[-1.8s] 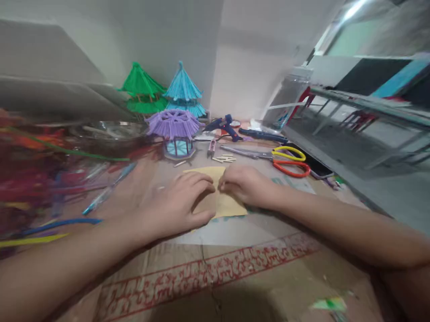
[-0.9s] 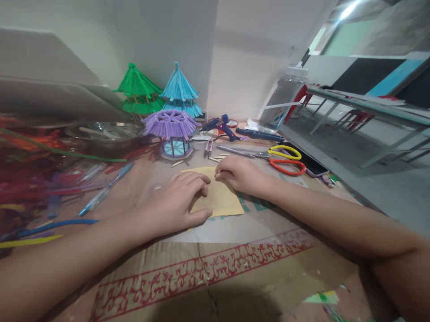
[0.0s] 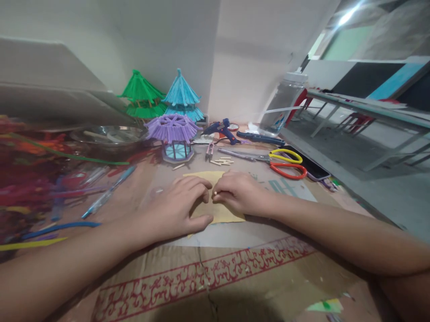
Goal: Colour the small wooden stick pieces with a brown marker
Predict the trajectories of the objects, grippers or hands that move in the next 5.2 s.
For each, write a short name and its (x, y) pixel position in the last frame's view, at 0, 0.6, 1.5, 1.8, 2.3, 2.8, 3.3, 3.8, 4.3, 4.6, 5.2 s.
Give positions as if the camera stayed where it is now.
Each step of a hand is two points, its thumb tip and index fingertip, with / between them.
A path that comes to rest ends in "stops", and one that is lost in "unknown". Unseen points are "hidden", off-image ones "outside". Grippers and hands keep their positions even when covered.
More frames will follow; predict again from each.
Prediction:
yellow sandpaper sheet: (215, 204) (212, 194) (213, 195) (209, 197) stops
small wooden stick piece: (215, 194) (226, 174) (226, 158) hidden hidden hidden hidden hidden hidden hidden hidden
small wooden stick piece: (179, 166) (179, 166) (179, 166) (179, 166) (181, 166) (213, 189) (213, 192) (210, 193) (209, 192) (211, 194) (217, 188)
left hand: (207, 215)/(204, 204) (208, 213)/(205, 203) (209, 211)/(205, 205) (180, 165)/(177, 168) (176, 167)/(172, 169) (207, 192)/(206, 197) (211, 196)/(208, 190) (207, 194)/(211, 193) (197, 183)/(198, 192) (207, 192)/(202, 195) (206, 189)/(203, 200)
right hand: (213, 190)/(214, 192) (224, 167)/(224, 173) (230, 158)/(225, 154) (233, 153)/(231, 153) (228, 160)/(225, 159) (214, 191)/(207, 192) (212, 197)/(211, 200) (209, 200)/(208, 201) (209, 198)/(212, 190) (211, 200)/(214, 191) (212, 194)/(203, 194)

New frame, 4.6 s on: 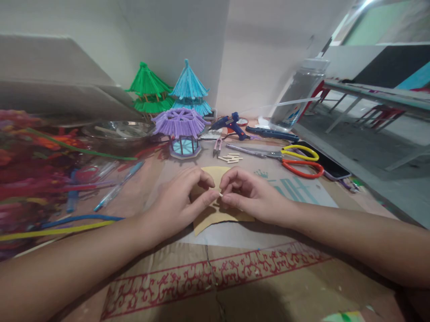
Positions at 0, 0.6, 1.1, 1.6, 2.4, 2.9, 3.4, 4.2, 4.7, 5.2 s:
yellow sandpaper sheet: (216, 206) (216, 206) (223, 197) (216, 200) (216, 198) (219, 199) (219, 196) (219, 197) (214, 197) (220, 196)
small wooden stick piece: (220, 194) (227, 188) (231, 175) (222, 195) (222, 188) (222, 184) hidden hidden hidden hidden
left hand: (216, 191)/(210, 194) (215, 187)/(211, 199) (213, 202)/(215, 188) (213, 203)/(213, 188) (211, 204)/(214, 188) stops
right hand: (219, 200)/(223, 190) (221, 194)/(212, 193) (229, 179)/(226, 184) (223, 190)/(222, 198) (220, 190)/(221, 197) (223, 182)/(223, 189) (223, 185)/(223, 192) (223, 182)/(221, 189) (221, 188)/(222, 197) (223, 181)/(222, 190)

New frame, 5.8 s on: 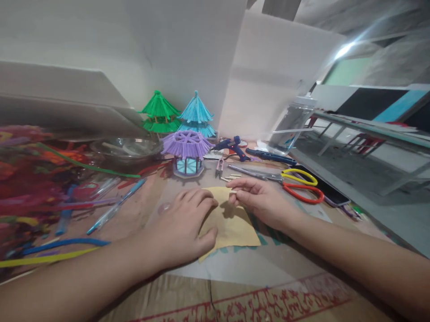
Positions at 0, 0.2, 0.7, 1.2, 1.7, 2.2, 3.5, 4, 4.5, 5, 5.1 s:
yellow sandpaper sheet: (225, 220) (225, 219) (223, 219) (223, 222) (220, 220) (223, 220) (221, 223) (223, 217) (224, 223) (117, 141) (124, 147)
small wooden stick piece: (232, 192) (235, 193) (237, 193) (236, 195) (234, 202) (230, 197) hidden (235, 186) hidden hidden hidden
left hand: (212, 228)/(217, 209) (213, 228)/(216, 209) (212, 227)/(216, 210) (213, 228)/(219, 214) (212, 227)/(216, 211) (213, 227)/(216, 210) (213, 226)/(218, 209) (214, 217)/(210, 193) (202, 200)/(214, 193) (108, 119)/(108, 118) (120, 129)/(115, 124)
right hand: (233, 194)/(227, 188) (238, 194)/(227, 193) (237, 194)/(237, 200) (237, 196)/(233, 196) (232, 206)/(232, 205) (232, 203)/(226, 195) (224, 215)/(223, 221) (235, 181)/(238, 183) (241, 178)/(240, 179) (239, 180)/(237, 183) (239, 179)/(237, 181)

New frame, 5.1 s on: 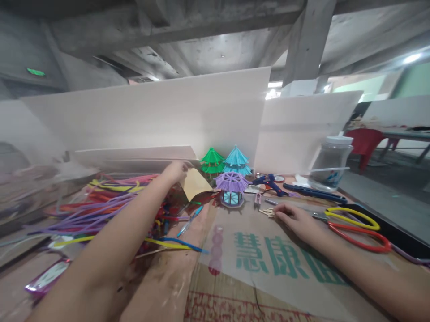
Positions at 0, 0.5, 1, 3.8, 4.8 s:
left hand: (192, 173)/(189, 170) (165, 163)/(162, 160) (149, 148)/(149, 149) (161, 165)/(159, 167) (162, 176)/(161, 171)

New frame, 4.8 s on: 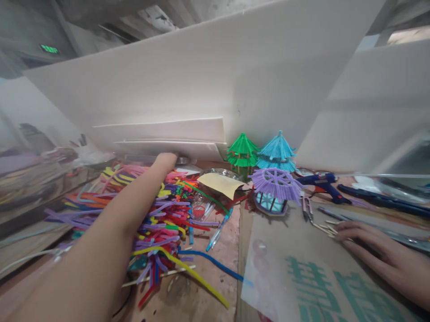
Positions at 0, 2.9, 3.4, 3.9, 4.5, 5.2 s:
yellow sandpaper sheet: (221, 184) (230, 174) (225, 192) (219, 181) (220, 185) (223, 192)
clear plastic marker case: hidden hidden outside outside outside (385, 276)
left hand: (180, 166)/(179, 160) (208, 168)/(217, 166) (211, 198)/(214, 200) (205, 183)/(210, 183) (220, 187)/(226, 177) (311, 249)/(305, 219)

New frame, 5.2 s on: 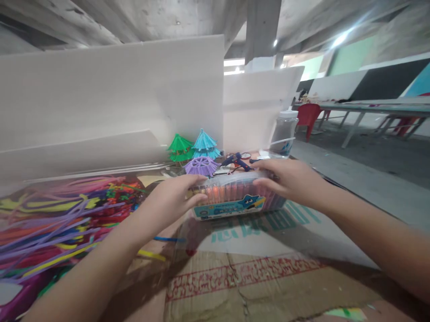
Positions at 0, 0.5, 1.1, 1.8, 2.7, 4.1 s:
clear plastic marker case: (236, 195) (238, 194) (239, 195) (236, 191) (241, 212) (240, 213)
left hand: (205, 195)/(206, 181) (205, 190)/(200, 184) (206, 194)/(195, 186) (203, 181)/(196, 174) (199, 243)/(199, 230) (194, 184)/(197, 167)
right hand: (253, 181)/(251, 170) (271, 182)/(270, 173) (271, 185)/(279, 175) (263, 176)/(261, 169) (262, 163)/(253, 163) (263, 162)/(253, 161)

